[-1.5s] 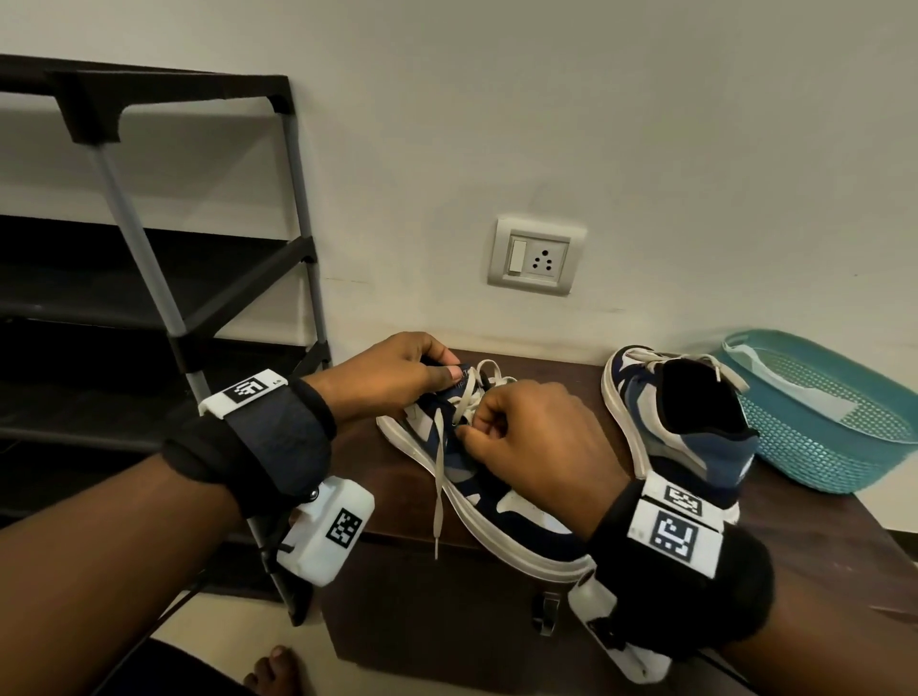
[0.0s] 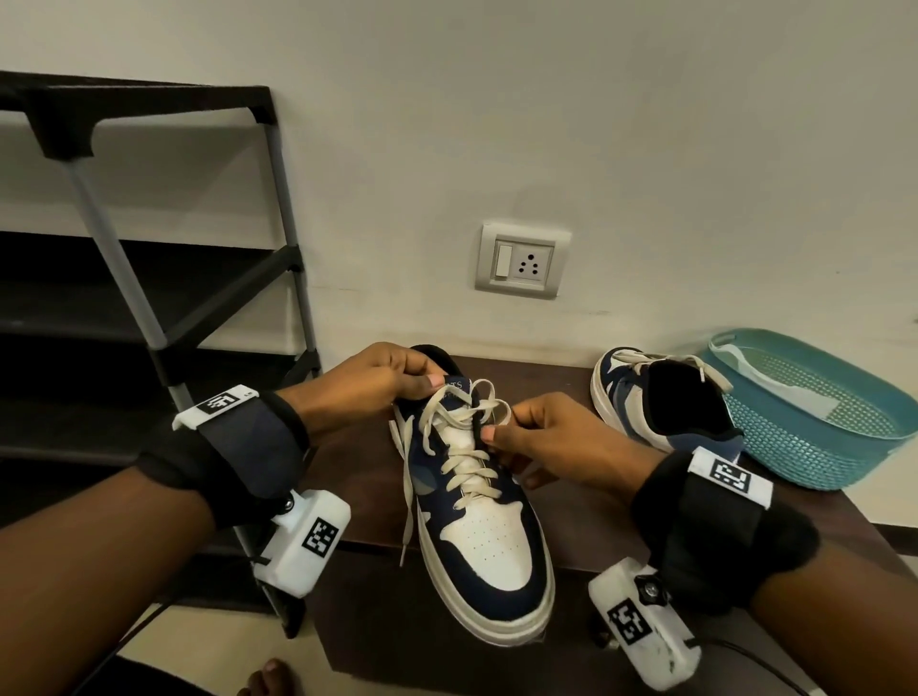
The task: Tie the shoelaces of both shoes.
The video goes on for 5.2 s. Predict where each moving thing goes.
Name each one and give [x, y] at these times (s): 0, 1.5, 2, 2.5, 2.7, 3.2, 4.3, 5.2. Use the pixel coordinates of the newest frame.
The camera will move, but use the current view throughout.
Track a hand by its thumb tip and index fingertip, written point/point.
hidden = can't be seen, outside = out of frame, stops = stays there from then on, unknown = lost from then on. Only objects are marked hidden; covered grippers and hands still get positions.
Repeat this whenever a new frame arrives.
navy and white sneaker: [473, 509] [469, 510] [468, 510] [475, 499] [469, 510] [480, 514] [492, 521] [493, 515]
cream shoelace: [465, 445] [461, 442] [467, 436] [471, 427] [467, 433] [472, 465] [470, 445] [486, 460]
left hand: [438, 380]/[448, 397] [439, 381]/[461, 388] [441, 384]/[462, 391] [441, 377]/[464, 385] [443, 384]/[461, 393] [438, 393]/[457, 390] [451, 398]/[465, 409] [455, 395]/[466, 411]
right hand: [478, 428]/[493, 453] [483, 414]/[492, 423] [502, 388]/[508, 412] [506, 397]/[504, 418] [527, 380]/[522, 392] [429, 445]/[424, 412] [470, 378]/[472, 386] [519, 406]/[506, 380]

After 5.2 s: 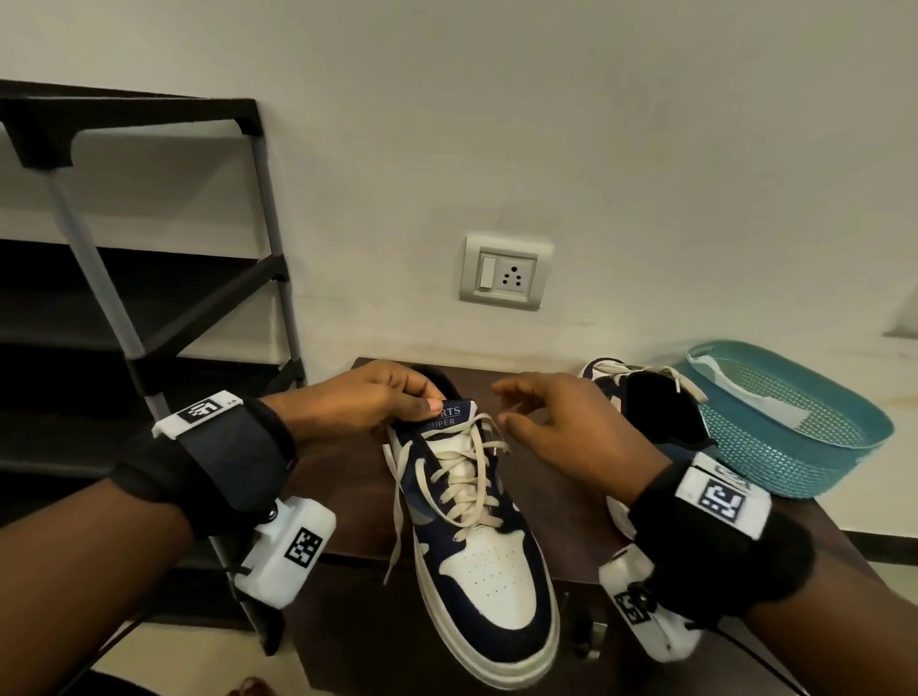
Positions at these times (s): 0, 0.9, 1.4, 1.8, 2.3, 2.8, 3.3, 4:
navy and white sneaker: [472, 525] [473, 525] [454, 528] [443, 527] [443, 528] [460, 502] [415, 442] [413, 451]
cream shoelace: [463, 466] [463, 466] [449, 478] [445, 466] [442, 471] [456, 460] [455, 421] [446, 427]
left hand: [435, 405]/[447, 422] [443, 407]/[451, 430] [430, 410]/[439, 427] [425, 409]/[432, 430] [424, 409]/[430, 431] [418, 397]/[424, 415] stops
right hand: [499, 416]/[486, 390] [498, 409]/[493, 417] [476, 442]/[479, 448] [558, 407]/[568, 407] [480, 430]/[499, 433] [510, 368]/[513, 367] [392, 458]/[419, 472] [374, 470]/[437, 495]

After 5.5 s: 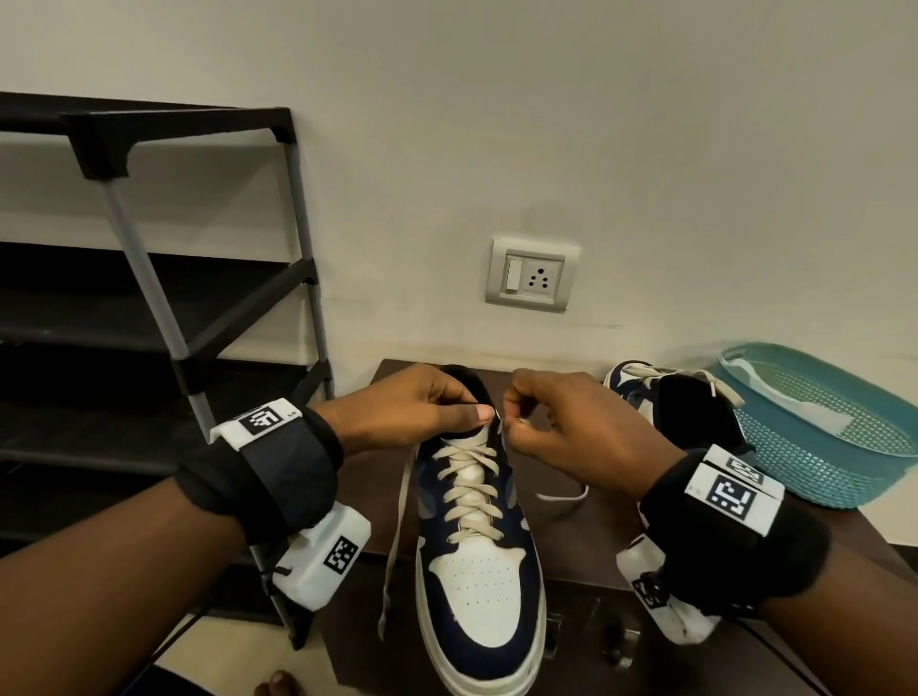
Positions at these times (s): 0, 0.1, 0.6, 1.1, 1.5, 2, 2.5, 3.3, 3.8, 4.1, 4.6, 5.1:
navy and white sneaker: [475, 528] [475, 530] [483, 524] [505, 519] [507, 525] [508, 512] [494, 528] [484, 529] [499, 507] stops
cream shoelace: [470, 471] [471, 472] [478, 469] [483, 480] [436, 467] [497, 465] [483, 473] [475, 477] [498, 456] [498, 460] stops
left hand: [489, 409]/[485, 431] [490, 411]/[477, 440] [482, 402]/[468, 436] [473, 388]/[474, 413] [446, 453]/[469, 417] [473, 432]/[476, 426] [488, 407]/[460, 447] [475, 404]/[475, 428] [466, 434]/[457, 417] [466, 433]/[451, 429] [447, 420]/[440, 427] [465, 385]/[463, 388]
right hand: [505, 422]/[511, 421] [504, 416]/[510, 415] [530, 400]/[527, 396] [480, 470]/[466, 462] [456, 446]/[454, 441] [517, 382]/[507, 389] [508, 414]/[510, 420] [494, 413]/[482, 398] [513, 399]/[506, 405] [509, 402]/[500, 405] [513, 402]/[505, 406] [543, 396]/[524, 389]

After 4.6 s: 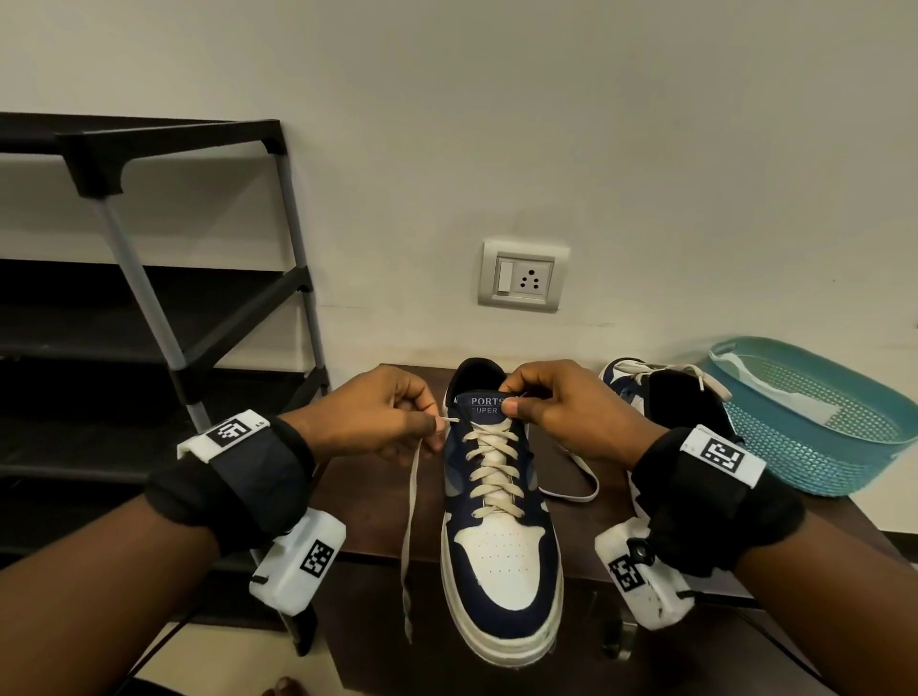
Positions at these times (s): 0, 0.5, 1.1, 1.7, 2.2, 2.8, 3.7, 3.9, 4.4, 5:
cream shoelace: [492, 459] [494, 465] [494, 465] [494, 465] [494, 465] [501, 456] [483, 438] [485, 439] [466, 437] [490, 449]
left hand: [441, 421]/[435, 429] [458, 387]/[457, 390] [456, 397]/[453, 422] [485, 391]/[471, 419] [498, 401]/[491, 419] [466, 402]/[442, 409] [429, 405]/[418, 416] [432, 400]/[405, 420] [475, 369]/[456, 407] [473, 336]/[464, 358]
right hand: [505, 402]/[498, 406] [535, 395]/[516, 389] [472, 388]/[470, 402] [506, 382]/[485, 386] [508, 421]/[518, 417] [524, 411]/[520, 422] [543, 395]/[548, 410] [556, 361]/[550, 365] [465, 450]/[471, 472] [531, 550]/[531, 559]

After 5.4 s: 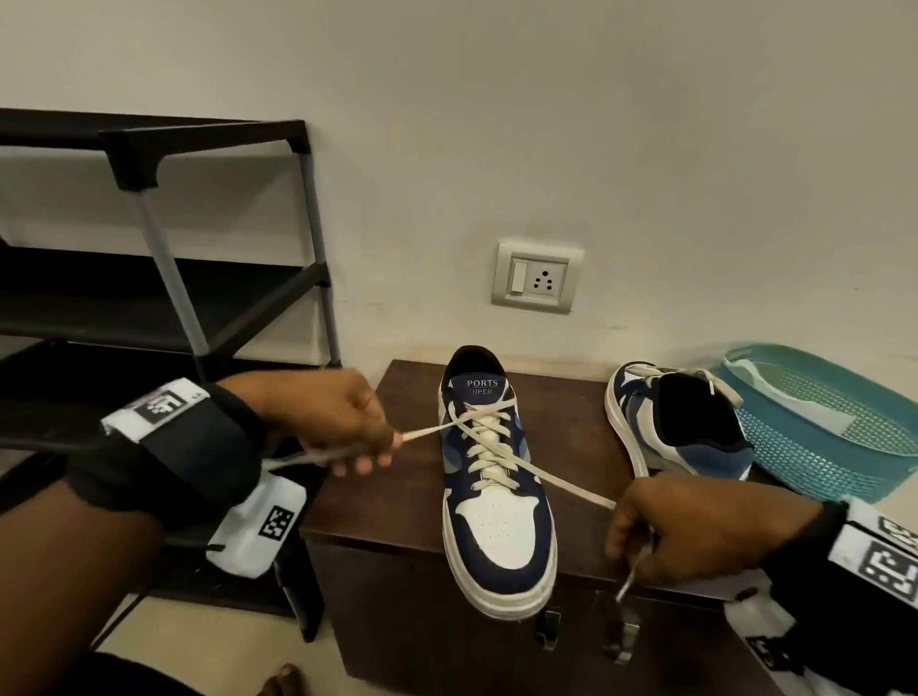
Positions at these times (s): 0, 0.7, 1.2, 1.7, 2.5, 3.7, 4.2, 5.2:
cream shoelace: [488, 438] [483, 436] [489, 434] [487, 432] [491, 417] [488, 419] [485, 421] [489, 413]
left hand: [404, 442]/[382, 465] [484, 410]/[478, 412] [500, 404]/[498, 403] [491, 383]/[491, 381] [489, 379]/[490, 381] [472, 391]/[462, 391] [453, 402]/[435, 416] [472, 370]/[486, 363]
right hand: [628, 576]/[609, 572] [488, 443]/[495, 447] [508, 377]/[506, 373] [482, 420]/[494, 410] [606, 344]/[622, 388] [528, 392]/[531, 406] [534, 400]/[538, 416] [528, 361]/[503, 365]

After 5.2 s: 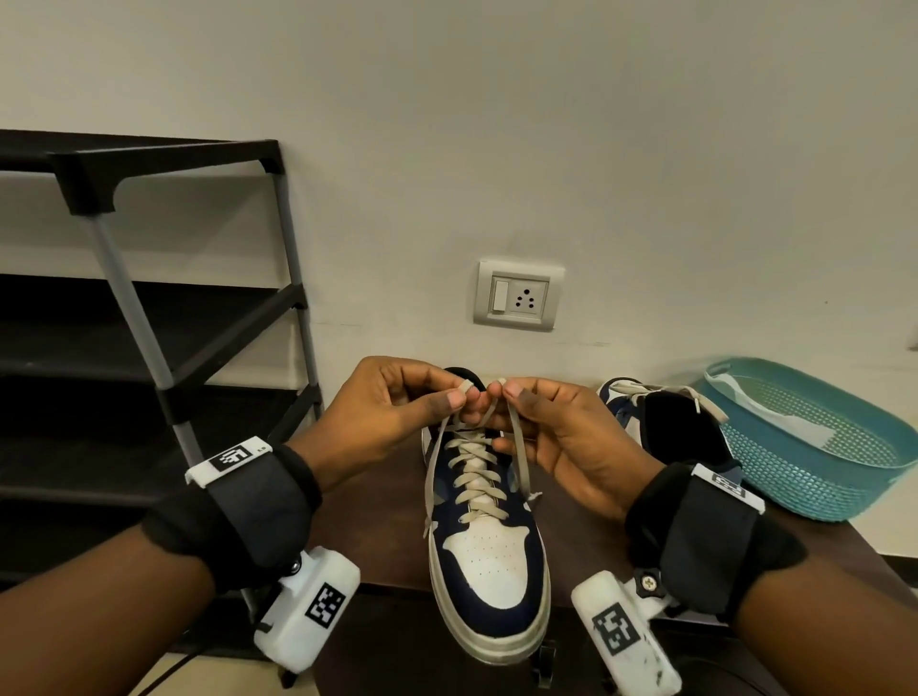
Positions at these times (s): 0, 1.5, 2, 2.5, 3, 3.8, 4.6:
cream shoelace: [475, 442] [478, 446] [463, 425] [465, 430] [464, 431] [466, 429] [462, 436]
left hand: [457, 397]/[470, 388] [469, 387]/[481, 396] [452, 368]/[467, 358] [464, 393]/[457, 365] [471, 408]/[464, 351] [465, 402]/[459, 392] [470, 396]/[461, 389]
right hand: [514, 385]/[488, 389] [508, 391]/[492, 385] [492, 380]/[479, 368] [494, 379]/[485, 355] [482, 386]/[474, 383] [490, 379]/[474, 380] [469, 406]/[472, 433]

